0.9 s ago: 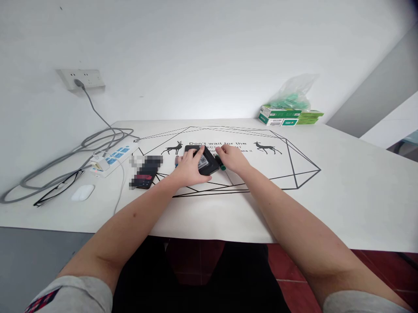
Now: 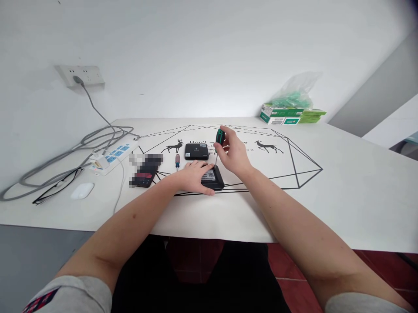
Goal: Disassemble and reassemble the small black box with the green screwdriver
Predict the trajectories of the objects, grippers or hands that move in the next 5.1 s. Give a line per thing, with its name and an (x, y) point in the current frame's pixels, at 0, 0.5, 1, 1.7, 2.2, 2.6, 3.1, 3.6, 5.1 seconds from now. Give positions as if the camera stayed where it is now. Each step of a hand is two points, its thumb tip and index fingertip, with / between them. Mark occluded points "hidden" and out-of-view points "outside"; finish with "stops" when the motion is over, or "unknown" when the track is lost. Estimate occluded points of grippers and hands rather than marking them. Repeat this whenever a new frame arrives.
right hand: (214, 143)/(218, 127) (210, 146)/(219, 136) (217, 141)/(217, 134) (226, 138)/(215, 140) (218, 142)/(214, 135) (225, 140)/(213, 138) (216, 146)/(217, 135) (227, 141)/(214, 137) (216, 146)/(220, 135)

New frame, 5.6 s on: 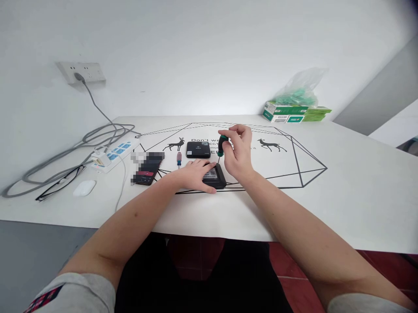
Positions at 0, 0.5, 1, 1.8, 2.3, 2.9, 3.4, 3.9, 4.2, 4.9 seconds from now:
small black box with a white label: (212, 176) (212, 176) (212, 175) (209, 176) (210, 175) (220, 182) stops
green and black screwdriver: (221, 150) (221, 147) (225, 146) (223, 146) (220, 148) (217, 151) (217, 150) (212, 151) (214, 152) (210, 153)
left hand: (217, 194)/(217, 164) (217, 193)/(217, 164) (219, 188)/(216, 165) (205, 160)/(203, 164) (200, 161)/(197, 170) (208, 169)/(209, 170) (210, 170)/(209, 174) (209, 169)/(208, 173) (211, 172)/(210, 173) (217, 178)/(214, 169)
right hand: (228, 142)/(219, 134) (213, 144)/(221, 134) (219, 140)/(230, 130) (218, 139)/(233, 130) (213, 144)/(225, 134) (211, 145)/(221, 135) (211, 146)/(221, 135) (211, 148)/(212, 135) (209, 147)/(215, 135) (221, 144)/(207, 138)

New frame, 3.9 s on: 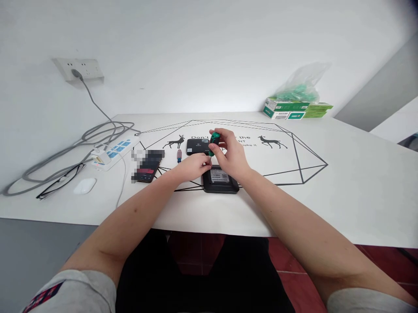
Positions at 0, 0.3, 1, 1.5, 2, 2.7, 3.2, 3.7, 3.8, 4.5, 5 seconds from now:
left hand: (209, 166)/(208, 170) (211, 169)/(210, 170) (217, 175)/(214, 167) (217, 175)/(212, 170) (217, 175)/(213, 168) (213, 169)/(213, 170) (216, 173)/(213, 167) (215, 177)/(213, 160) (213, 174)/(209, 157) (194, 163)/(207, 157) (194, 163)/(205, 158)
right hand: (211, 145)/(213, 132) (209, 144)/(215, 132) (222, 141)/(208, 135) (212, 144)/(213, 131) (222, 139)/(209, 135) (209, 146)/(214, 133) (223, 138)/(211, 131) (211, 145)/(215, 131) (214, 144)/(215, 130) (211, 145)/(214, 128) (214, 141)/(221, 125)

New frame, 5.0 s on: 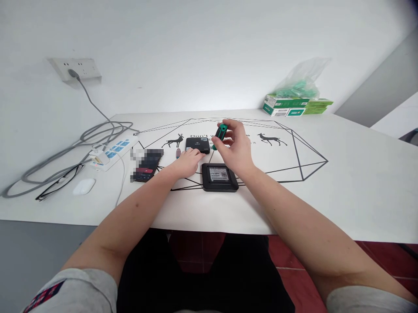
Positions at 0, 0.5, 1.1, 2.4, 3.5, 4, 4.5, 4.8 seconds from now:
left hand: (194, 162)/(205, 157) (203, 166)/(212, 165) (200, 165)/(208, 166) (202, 164)/(209, 166) (212, 187)/(212, 164) (213, 186)/(212, 165) (213, 181)/(212, 166) (213, 181)/(214, 165)
right hand: (213, 139)/(220, 123) (210, 144)/(209, 128) (209, 144)/(212, 126) (211, 143)/(213, 126) (212, 145)/(209, 129) (214, 144)/(215, 126) (216, 143)/(218, 125) (213, 143)/(211, 128)

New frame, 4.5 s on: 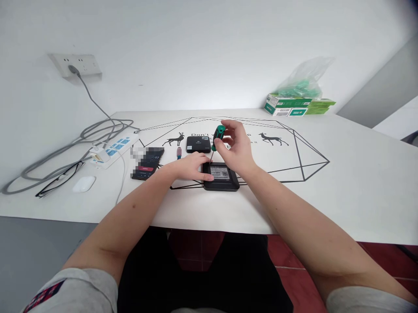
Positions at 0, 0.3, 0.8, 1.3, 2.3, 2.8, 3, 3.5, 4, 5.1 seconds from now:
right hand: (217, 142)/(220, 124) (215, 142)/(212, 127) (213, 141)/(219, 124) (213, 142)/(217, 125) (209, 145)/(210, 127) (210, 144)/(211, 126) (211, 144)/(213, 125) (212, 141)/(220, 122) (216, 136)/(228, 118) (213, 142)/(217, 129)

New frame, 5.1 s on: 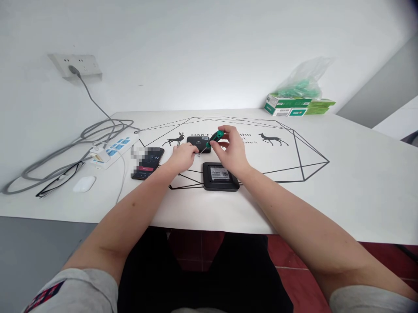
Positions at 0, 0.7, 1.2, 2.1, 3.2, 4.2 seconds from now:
green and black screwdriver: (211, 143) (221, 142) (213, 152) (210, 156) (213, 155) (213, 153)
left hand: (192, 153)/(197, 154) (198, 159)/(204, 153) (209, 190)/(216, 165) (210, 186)/(213, 162) stops
right hand: (213, 143)/(217, 130) (220, 138)/(222, 122) (207, 153)/(207, 137) (219, 140)/(206, 141) (214, 144)/(217, 140) (209, 146)/(213, 136)

